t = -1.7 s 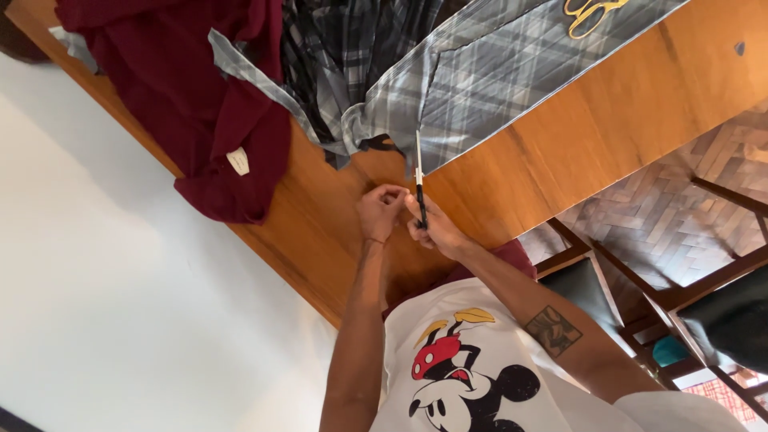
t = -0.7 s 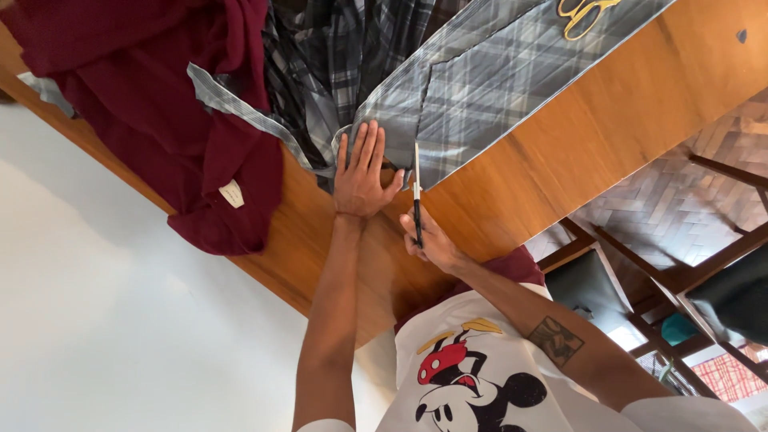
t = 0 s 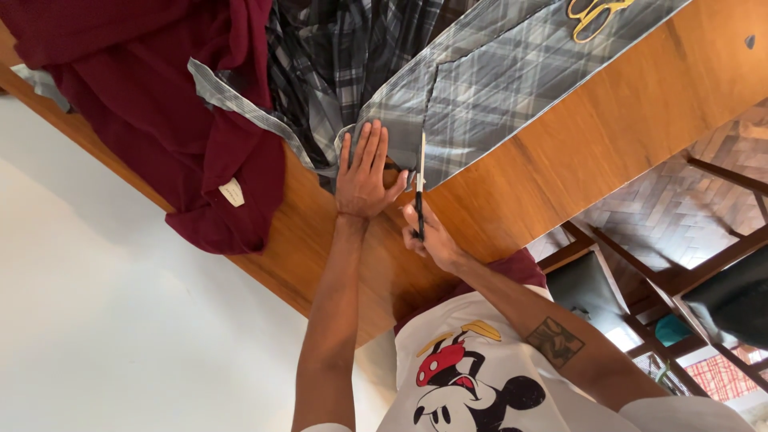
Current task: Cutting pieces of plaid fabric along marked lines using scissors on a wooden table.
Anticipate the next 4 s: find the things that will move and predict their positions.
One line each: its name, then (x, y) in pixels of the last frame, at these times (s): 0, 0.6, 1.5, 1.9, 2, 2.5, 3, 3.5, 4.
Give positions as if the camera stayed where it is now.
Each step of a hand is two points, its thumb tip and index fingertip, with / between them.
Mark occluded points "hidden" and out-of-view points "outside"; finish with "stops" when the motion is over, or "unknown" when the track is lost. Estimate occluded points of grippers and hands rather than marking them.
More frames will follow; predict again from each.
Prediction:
black-handled scissors: (420, 190) (418, 177) (417, 161) (419, 153) (420, 148) (420, 138) (425, 128) (433, 117) (437, 104)
right hand: (410, 206)/(407, 216) (406, 190)/(398, 194) (405, 170)/(403, 186) (408, 164)/(402, 181) (408, 163)/(404, 181) (410, 149)/(407, 171) (413, 139)/(411, 156) (426, 121)/(416, 146) (428, 109)/(428, 136)

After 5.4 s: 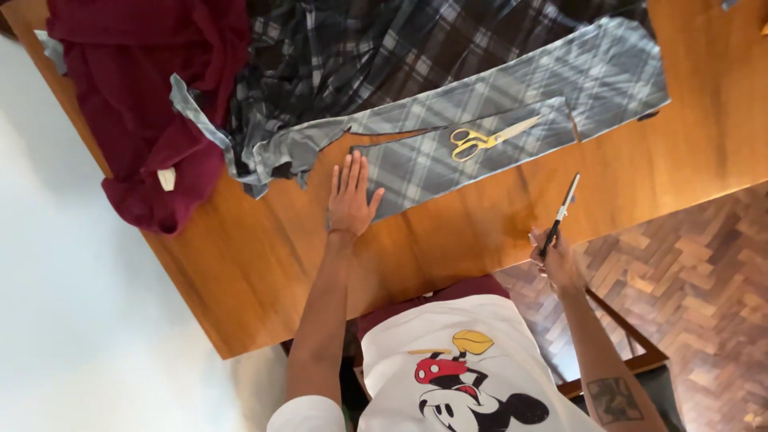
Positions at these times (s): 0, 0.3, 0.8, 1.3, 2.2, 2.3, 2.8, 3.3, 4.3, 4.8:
black-handled scissors: (559, 217) (587, 208) (611, 179) (563, 127) stops
gold-handled scissors: (491, 140) (491, 140) (491, 140) (491, 140) (577, 146) (598, 145) (524, 139) stops
light gray plaid fabric strip: (450, 162) (454, 156) (453, 152) (441, 164) (415, 171) (417, 173) (475, 179) (562, 295) (546, 381) (468, 362)
left hand: (382, 190)/(362, 159) (383, 190)/(363, 159) (383, 193)/(362, 163) (371, 207)/(342, 187) (341, 235)/(337, 238) (348, 239)/(345, 240) (464, 264)/(453, 264) (615, 357)/(605, 349) (618, 378)/(600, 378) (582, 350)/(575, 345)
right hand: (535, 230)/(541, 241) (565, 218)/(575, 223) (590, 194)/(619, 191) (564, 144)/(571, 130) (589, 160)/(598, 156) (608, 160)/(619, 155) (548, 161)/(564, 139) (611, 310)/(605, 303) (729, 360)/(709, 346) (685, 302)/(674, 298)

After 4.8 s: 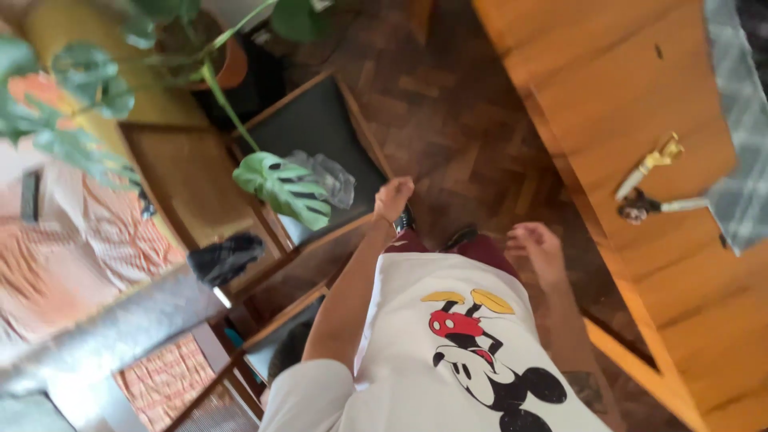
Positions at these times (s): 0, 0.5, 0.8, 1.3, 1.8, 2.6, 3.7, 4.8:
large plaid fabric: (744, 156) (744, 156) (744, 156) (744, 156) outside outside outside outside
left hand: (411, 184)/(410, 182) (444, 46)/(456, 48) (558, 19)/(564, 26) outside outside outside outside outside
right hand: (520, 230)/(516, 226) (735, 255)/(721, 254) (696, 246)/(686, 244) outside/(763, 221) outside outside outside outside

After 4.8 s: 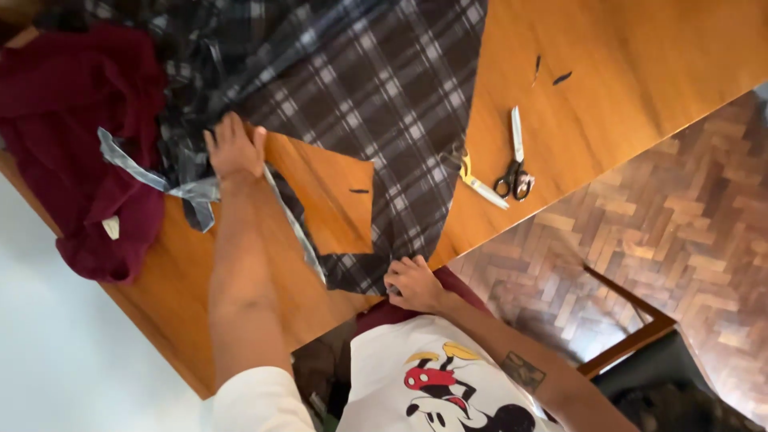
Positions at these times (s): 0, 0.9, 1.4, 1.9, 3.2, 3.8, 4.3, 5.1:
gold-handled scissors: (469, 180) (469, 180) (469, 180) (469, 180) (469, 180) (469, 178) (489, 158) (504, 130)
large plaid fabric: (342, 78) (326, 87) (329, 72) (322, 3) (320, 32) (307, 40) stops
left hand: (267, 129)/(239, 110) (305, 269)/(308, 261) (297, 246)/(297, 237) outside (438, 80)/(444, 52) (443, 157)/(447, 126) (433, 169)/(443, 142) (425, 178)/(425, 170)
right hand: (393, 296)/(393, 289) (405, 286)/(407, 282) (398, 260)/(400, 256) (463, 44)/(467, 43) (484, 24)/outside (466, 160)/(483, 128) (481, 143)/(500, 127) (479, 167)/(489, 159)

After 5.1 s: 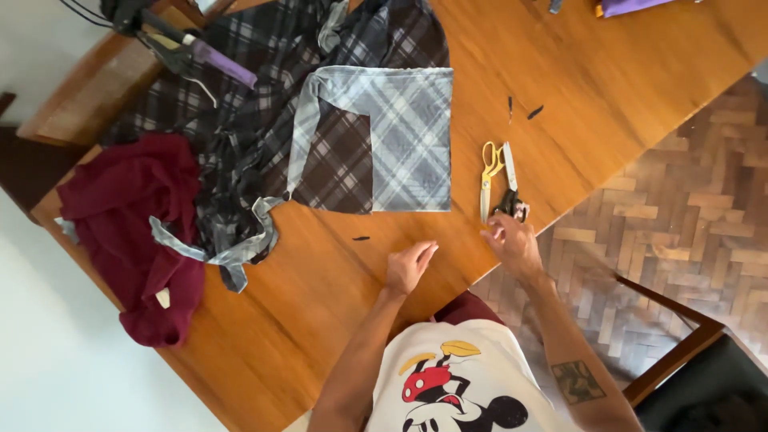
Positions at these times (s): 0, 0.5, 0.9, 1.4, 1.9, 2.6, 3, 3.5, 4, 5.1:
left hand: (436, 251)/(435, 244) (434, 357)/(430, 369) outside outside outside outside outside outside outside outside
right hand: (483, 233)/(492, 225) (509, 353)/(509, 335) (508, 419)/(494, 399) outside outside outside outside (530, 368)/(521, 352) outside outside

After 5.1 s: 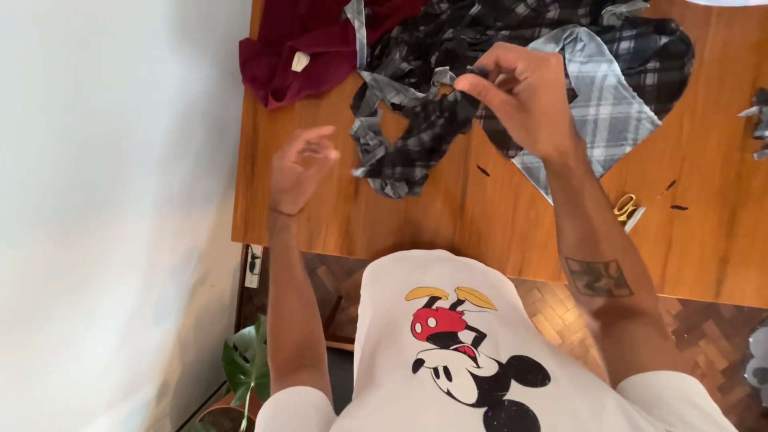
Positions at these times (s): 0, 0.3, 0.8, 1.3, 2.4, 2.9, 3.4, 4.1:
dark plaid fabric piece: (430, 132) (480, 115) (531, 116) (548, 105) (475, 145) (535, 138) (470, 182) (434, 203)
left hand: (333, 151)/(327, 126) (441, 191)/(421, 147) (379, 105)/(381, 101) (543, 141)/(528, 111) (543, 117)/(516, 20) (436, 176)/(432, 156) (387, 194)/(383, 174) (400, 267)/(401, 264)
right hand: (461, 75)/(475, 78) (522, 64)/(532, 69) (745, 43)/(724, 58) (705, 5)/(690, 4) (528, 73)/(528, 64) (704, 42)/(686, 59) (574, 142)/(565, 136) (499, 250)/(499, 240)

